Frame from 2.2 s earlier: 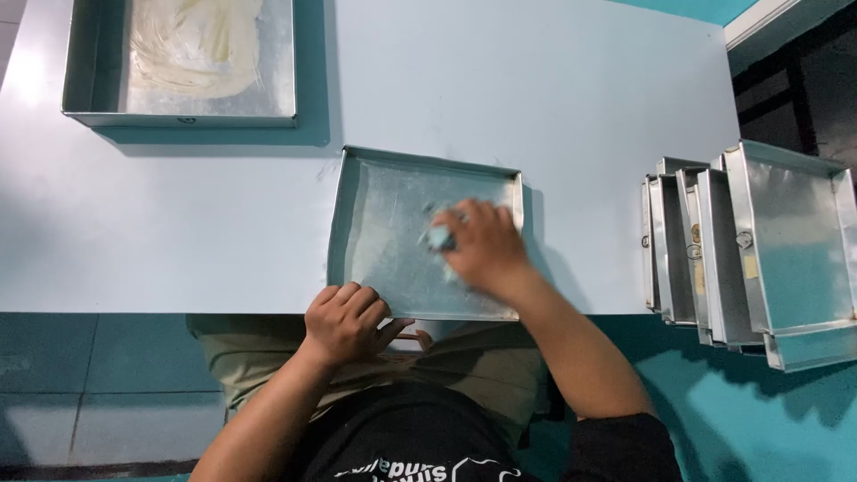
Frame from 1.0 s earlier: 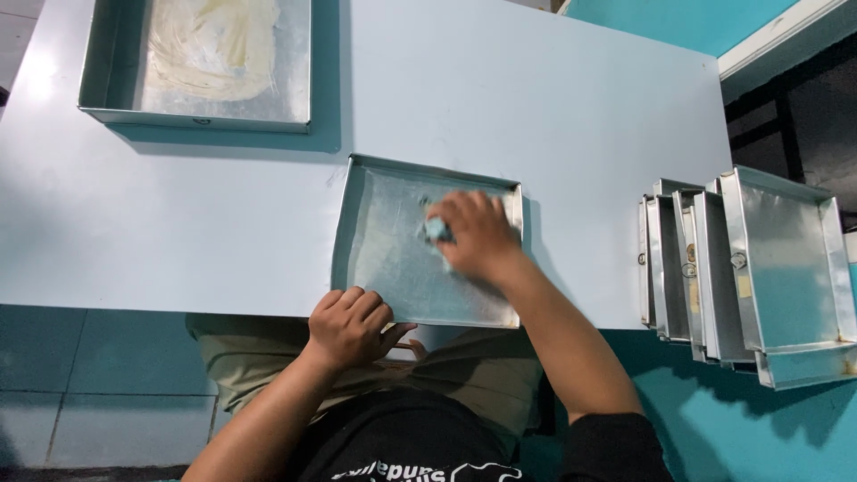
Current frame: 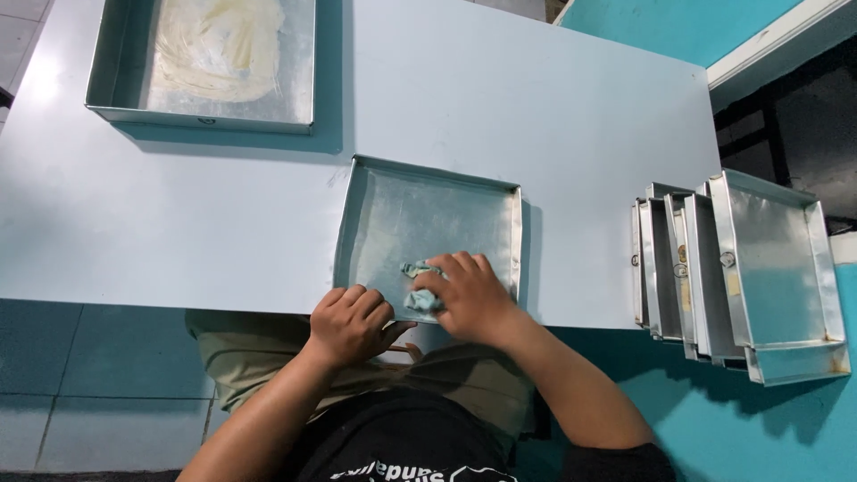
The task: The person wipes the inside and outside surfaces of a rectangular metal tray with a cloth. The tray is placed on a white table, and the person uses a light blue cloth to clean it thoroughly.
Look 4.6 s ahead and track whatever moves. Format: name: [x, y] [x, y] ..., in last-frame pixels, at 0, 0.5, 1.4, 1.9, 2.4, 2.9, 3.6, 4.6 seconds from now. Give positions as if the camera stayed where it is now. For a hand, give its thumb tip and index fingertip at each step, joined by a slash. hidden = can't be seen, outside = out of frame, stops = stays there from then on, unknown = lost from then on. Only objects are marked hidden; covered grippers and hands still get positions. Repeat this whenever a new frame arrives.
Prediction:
light blue cloth: [423, 288] [470, 213] [454, 228] [467, 214] [420, 269] [448, 215] [456, 209] [421, 271]
right hand: [434, 310]/[418, 285] [470, 213]/[479, 192] [458, 233]/[463, 209] [471, 213]/[481, 196] [425, 286]/[422, 259] [449, 222]/[453, 195] [455, 215]/[462, 190] [411, 294]/[423, 261]

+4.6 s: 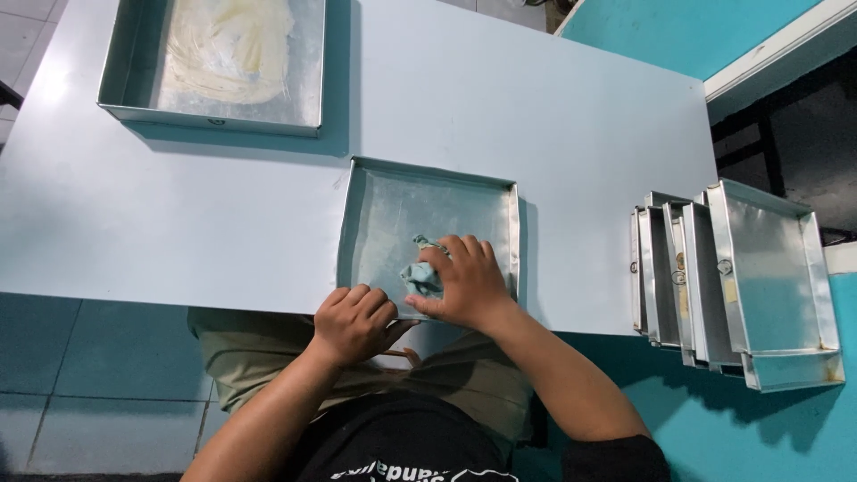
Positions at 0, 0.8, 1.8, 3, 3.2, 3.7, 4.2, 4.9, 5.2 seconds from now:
light blue cloth: [423, 272] [425, 266] [452, 244] [451, 241] [428, 273] [454, 235] [469, 217] [459, 239] [469, 220]
right hand: [414, 295]/[425, 263] [423, 281]/[419, 258] [449, 248]/[452, 224] [447, 246]/[454, 225] [426, 289]/[429, 265] [451, 234]/[462, 218] [466, 218]/[479, 199] [457, 237]/[466, 220] [465, 217]/[479, 202]

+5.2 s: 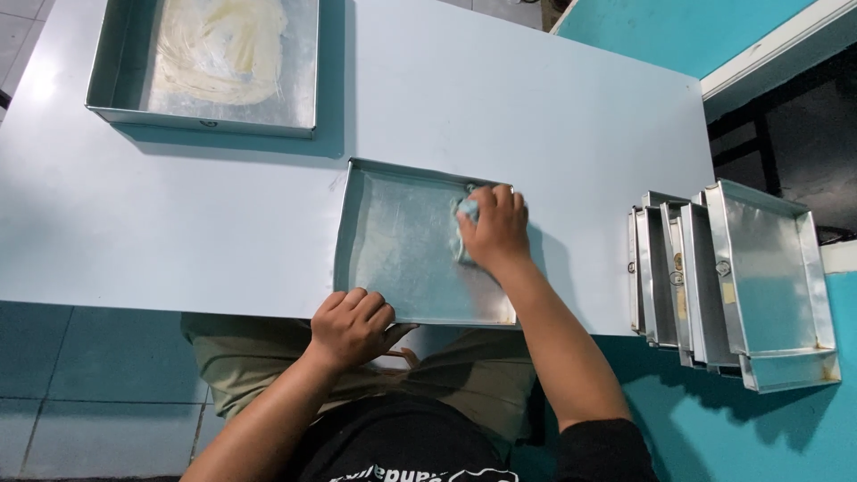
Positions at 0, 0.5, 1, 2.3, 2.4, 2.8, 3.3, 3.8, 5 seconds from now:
light blue cloth: [466, 221] [462, 248] [458, 256] [445, 282] [447, 266] [458, 212] [453, 261] [445, 257] [445, 263]
right hand: [462, 218]/[475, 202] [459, 245]/[470, 230] [454, 261]/[467, 237] [452, 280]/[456, 265] [456, 258]/[459, 246] [465, 205]/[473, 192] [461, 256]/[462, 238] [451, 251]/[455, 234] [453, 258]/[455, 240]

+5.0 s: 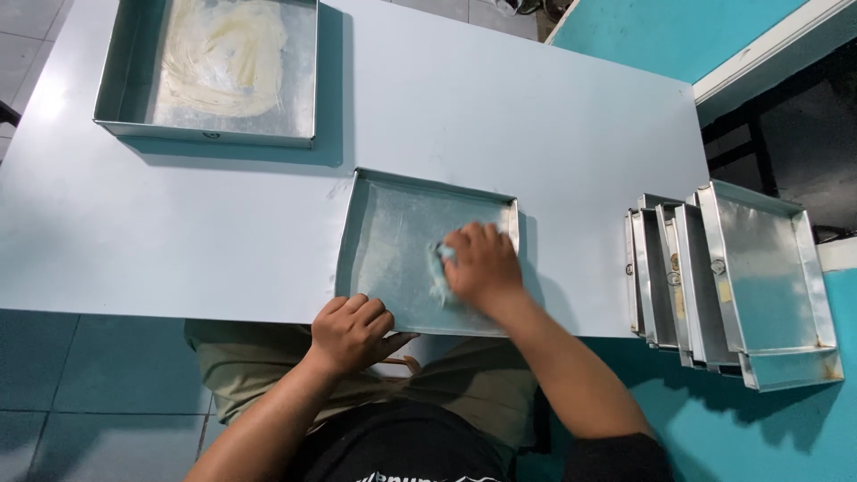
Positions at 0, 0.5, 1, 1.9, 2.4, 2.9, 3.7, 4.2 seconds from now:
light blue cloth: [442, 268] [438, 268] [461, 225] [437, 228] [426, 298] [438, 220] [456, 222] [432, 269]
right hand: [449, 263]/[451, 245] [442, 264]/[448, 247] [466, 215]/[476, 203] [443, 216]/[452, 208] [430, 295]/[441, 281] [447, 210]/[461, 203] [467, 209]/[479, 202] [441, 262]/[448, 247]

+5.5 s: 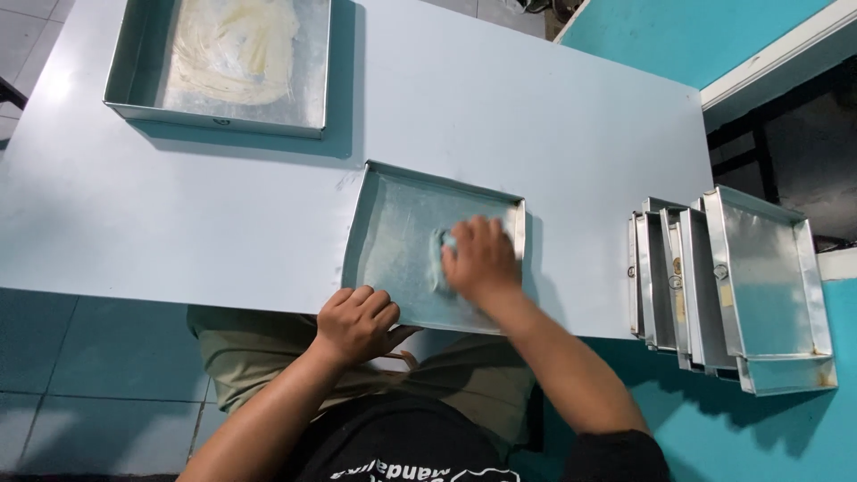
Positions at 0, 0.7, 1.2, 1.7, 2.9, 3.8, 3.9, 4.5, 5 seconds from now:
light blue cloth: [442, 257] [452, 240] [459, 224] [404, 286] [419, 210] [372, 211] [368, 231] [362, 202] [359, 243]
right hand: [447, 251]/[459, 239] [459, 231]/[471, 218] [466, 213]/[476, 203] [407, 280]/[413, 267] [425, 196]/[434, 190] [376, 198]/[384, 190] [369, 217]/[376, 210] [367, 184]/[372, 179] [363, 222]/[373, 222]

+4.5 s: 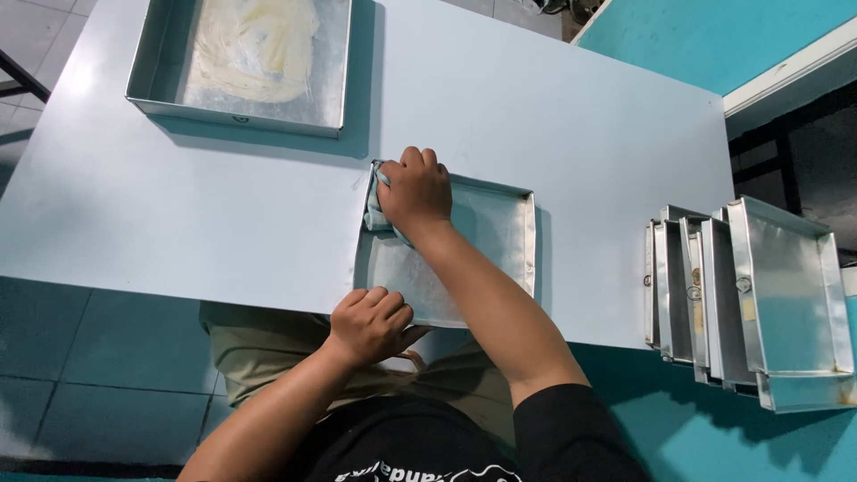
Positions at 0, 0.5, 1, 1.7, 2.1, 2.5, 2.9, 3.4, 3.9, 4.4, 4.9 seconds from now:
light blue cloth: [378, 202] [375, 243] [392, 204] [473, 216] [417, 227] [448, 212] [440, 276] [475, 221] [450, 276] [476, 221] [473, 220]
left hand: [421, 319]/[401, 319] [418, 320]/[402, 319] [422, 320]/[400, 319] [424, 318]/[402, 319] [415, 314]/[402, 321] [415, 313]/[403, 319] [417, 310]/[404, 317] [423, 318]/[403, 317] [428, 321]/[404, 321] [433, 337]/[405, 324] [366, 211]/[356, 205]
right hand: [383, 184]/[389, 179] [379, 222]/[389, 223] [399, 182]/[407, 180] [486, 197]/[493, 191] [425, 212]/[432, 206] [456, 191]/[464, 190] [445, 261]/[453, 257] [486, 203]/[495, 201] [458, 265]/[465, 257] [484, 207]/[495, 202] [479, 207]/[489, 201]

